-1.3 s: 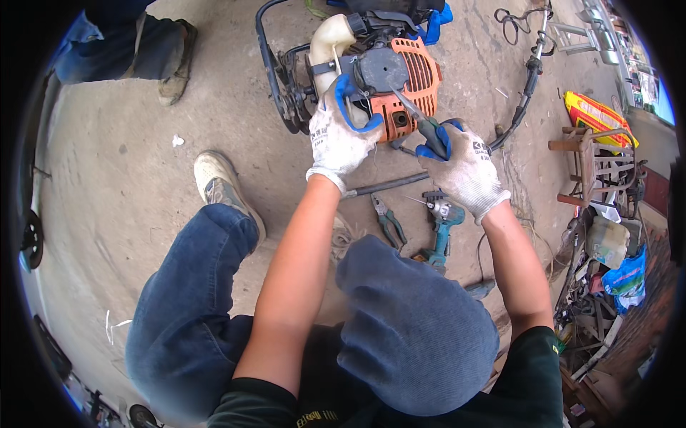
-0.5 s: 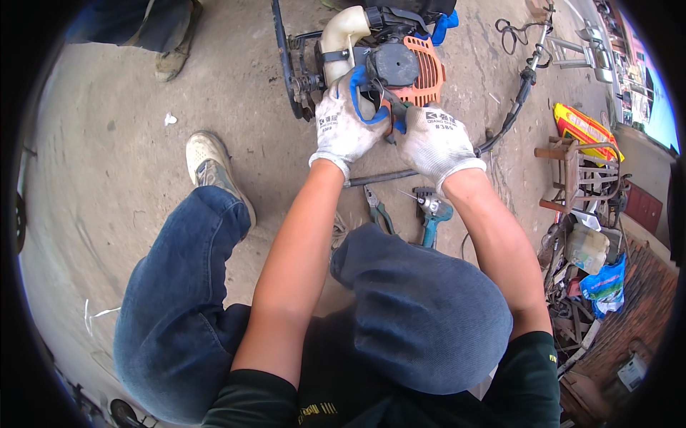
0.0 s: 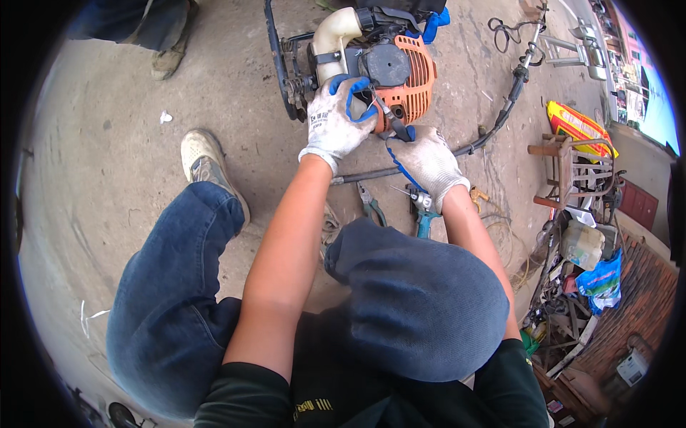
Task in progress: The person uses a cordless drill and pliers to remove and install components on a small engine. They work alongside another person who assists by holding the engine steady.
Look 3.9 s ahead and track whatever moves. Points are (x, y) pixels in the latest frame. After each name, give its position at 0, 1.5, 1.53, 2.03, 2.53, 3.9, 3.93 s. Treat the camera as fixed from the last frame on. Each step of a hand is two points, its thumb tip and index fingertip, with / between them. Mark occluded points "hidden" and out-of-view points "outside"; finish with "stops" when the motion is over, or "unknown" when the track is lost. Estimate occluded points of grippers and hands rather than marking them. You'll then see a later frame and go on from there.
green-handled needle-nose pliers: (394, 122) (403, 105) (402, 105) (392, 115) (388, 128) (399, 102) (400, 103)
thin metal wire: (366, 109) (368, 111) (367, 111) (356, 121) (350, 136) (344, 90) (345, 89)
left hand: (372, 115)/(362, 83) (359, 93)/(354, 71) (359, 91)/(352, 71) (356, 90)/(345, 79) (352, 112)/(349, 86) (395, 76)/(402, 36) (396, 76)/(403, 36)
right hand: (393, 142)/(405, 146) (403, 124)/(409, 134) (402, 123)/(408, 134) (393, 132)/(406, 139) (403, 153)/(401, 148) (388, 124)/(397, 135) (390, 124)/(397, 136)

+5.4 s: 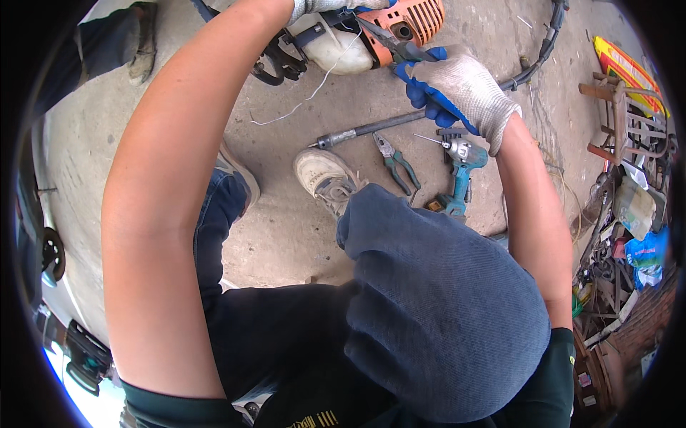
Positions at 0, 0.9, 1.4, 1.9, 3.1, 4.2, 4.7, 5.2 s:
green-handled needle-nose pliers: (403, 49) (412, 15) outside outside (382, 1) (412, 179) stops
teal cordless drill: (462, 180) (462, 180) (462, 180) (462, 180) (462, 180) (474, 171) (484, 53) (485, 47)
thin metal wire: (325, 77) (328, 15) (337, 9) (333, 9) outside (241, 83) (245, 81) (247, 80)
left hand: (380, 6)/outside (344, 22)/outside (323, 28)/(315, 19) (322, 32)/(316, 17) (322, 12)/(310, 2) (326, 10)/outside (334, 8)/outside (336, 6)/outside
right hand: (403, 70)/(415, 88) (431, 35)/(437, 23) (419, 19)/(425, 19) (420, 13)/(437, 13) (395, 26)/(411, 39) (461, 166)/(468, 160) (481, 22)/(468, 20) (470, 23)/(456, 21)

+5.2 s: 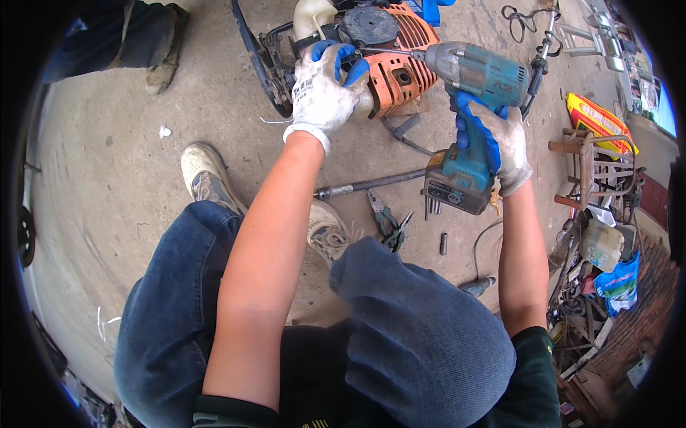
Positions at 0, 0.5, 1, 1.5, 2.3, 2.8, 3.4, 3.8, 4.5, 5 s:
teal cordless drill: (477, 123) (495, 46) (507, 34) (509, 31) (527, 51) (536, 60) (511, 56) (522, 63) (467, 195) (448, 256)
thin metal wire: (274, 122) (264, 124) (275, 121) (275, 120) (259, 114) (247, 110) (227, 88) (239, 80) (236, 85) (329, 49)
left hand: (365, 72)/(344, 51) (359, 75)/(339, 46) (365, 74)/(341, 49) (366, 72)/(343, 49) (341, 80)/(350, 52) (337, 75)/(345, 60) (311, 80)/(330, 53) (323, 75)/(338, 52) (324, 70)/(330, 48) (314, 62)/(314, 48)
right hand: (470, 104)/(458, 100) (457, 42)/(454, 34) (428, 26)/(457, 29) (467, 26)/(435, 18) (464, 44)/(489, 33) (482, 94)/(494, 80) (465, 99)/(472, 87) (468, 99)/(471, 88) (472, 178)/(454, 171) (447, 242)/(442, 245)

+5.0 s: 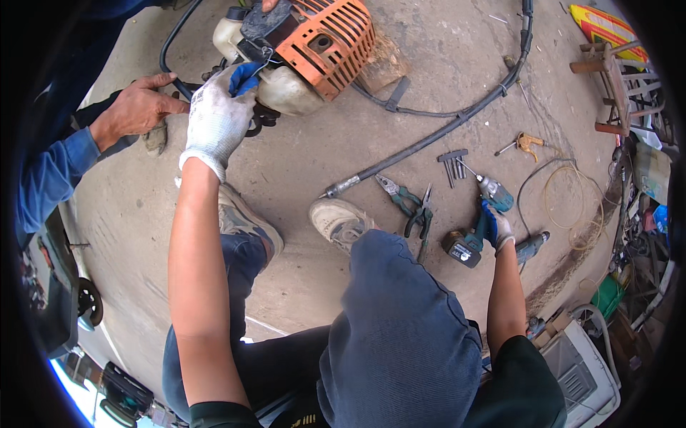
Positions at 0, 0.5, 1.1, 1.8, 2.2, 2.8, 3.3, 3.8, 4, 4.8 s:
green-handled needle-nose pliers: (423, 211) (424, 206) (295, 24) (260, 22) (260, 26) (265, 35) (313, 76) (329, 85) (333, 82) (373, 114)
teal cordless drill: (486, 219) (472, 214) stops
thin metal wire: (257, 68) (267, 73) (269, 65) (261, 60) (268, 52) (217, 145) (309, 116) (305, 139) (308, 136) (324, 155)
left hand: (248, 90)/(245, 74) (254, 93)/(252, 80) (245, 82)/(253, 77) (253, 70)/(261, 73) (259, 69)/(268, 60) (272, 88)/(268, 71) (300, 108)/(286, 90) (310, 106)/(277, 63) (314, 102)/(284, 62) (313, 114)/(286, 63)
right hand: (483, 203)/(480, 206) (414, 227)/(430, 217) (362, 28)/(337, 13) (322, 13)/(315, 1) (322, 22)/(311, 9) (324, 29)/(311, 23) (389, 82)/(382, 68) (415, 101)/(411, 80) (418, 96)/(413, 78) (434, 156)/(415, 144)

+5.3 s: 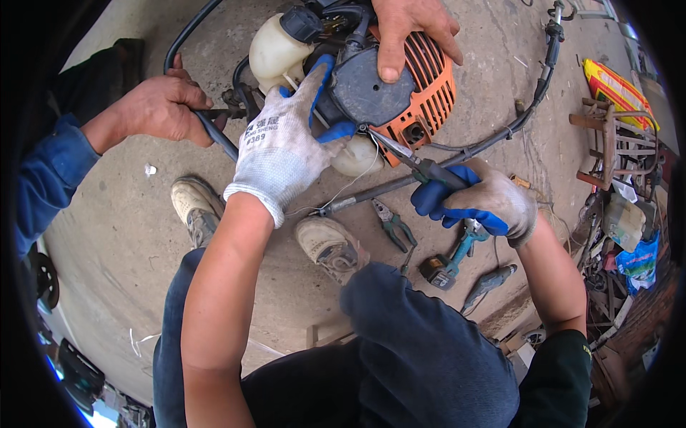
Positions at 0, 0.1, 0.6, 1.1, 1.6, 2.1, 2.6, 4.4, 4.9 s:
green-handled needle-nose pliers: (424, 168) (424, 169) (423, 163) (429, 141) (418, 146) (406, 182) (392, 186) (356, 174) (359, 172)
thin metal wire: (345, 187) (345, 187) (346, 190) (344, 196) (361, 147) (354, 156) (353, 159) (330, 165) (336, 175)
left hand: (340, 133)/(323, 61) (340, 134)/(324, 61) (341, 132)/(324, 60) (343, 131)/(319, 60) (341, 136)/(318, 69) (347, 138)/(327, 72) (337, 138)/(326, 65) (333, 113)/(337, 56) (338, 109)/(333, 59)
right hand: (447, 207)/(429, 187) (445, 208)/(426, 187) (449, 201)/(441, 192) (461, 175)/(452, 153) (455, 175)/(439, 154) (426, 213)/(411, 211) (403, 219)/(399, 223) (360, 218)/(345, 211) (366, 212)/(347, 206)

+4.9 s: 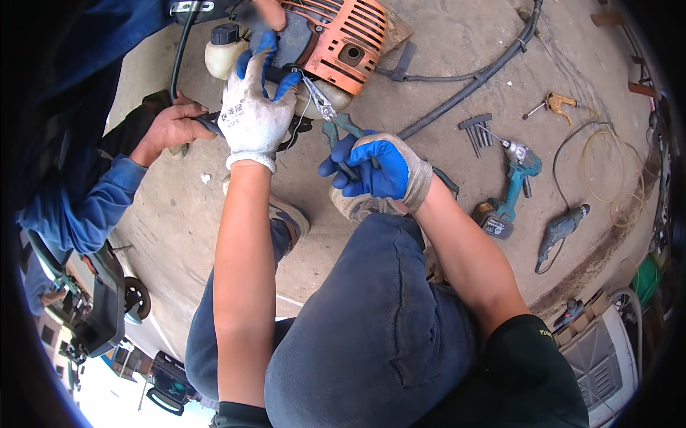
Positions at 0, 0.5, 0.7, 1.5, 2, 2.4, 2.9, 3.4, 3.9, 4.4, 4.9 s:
green-handled needle-nose pliers: (336, 122) (453, 174) stops
teal cordless drill: (514, 187) (514, 187) (513, 182) (486, 171) (471, 127) (454, 121) (328, 20) (329, 32) (335, 25) (336, 28) (375, 39)
thin metal wire: (297, 128) (237, 201) stops
left hand: (295, 80)/(269, 48) (275, 94)/(246, 64) (313, 100)/(271, 87) (337, 104)/(310, 88) (340, 105)/(318, 88) (339, 103)/(322, 90) (343, 96)/(329, 91) (347, 100)/(333, 94) (349, 99)/(336, 94) (344, 96)/(333, 93) (324, 83)/(294, 63)
right hand: (353, 156)/(334, 155) (486, 181)/(502, 168) (499, 180)/(523, 177) (485, 150)/(482, 110) (472, 98)/(465, 79) (443, 110)/(445, 76) (356, 33)/outside (349, 46)/(350, 6) (355, 36)/outside (362, 43)/outside (388, 66)/(394, 11)

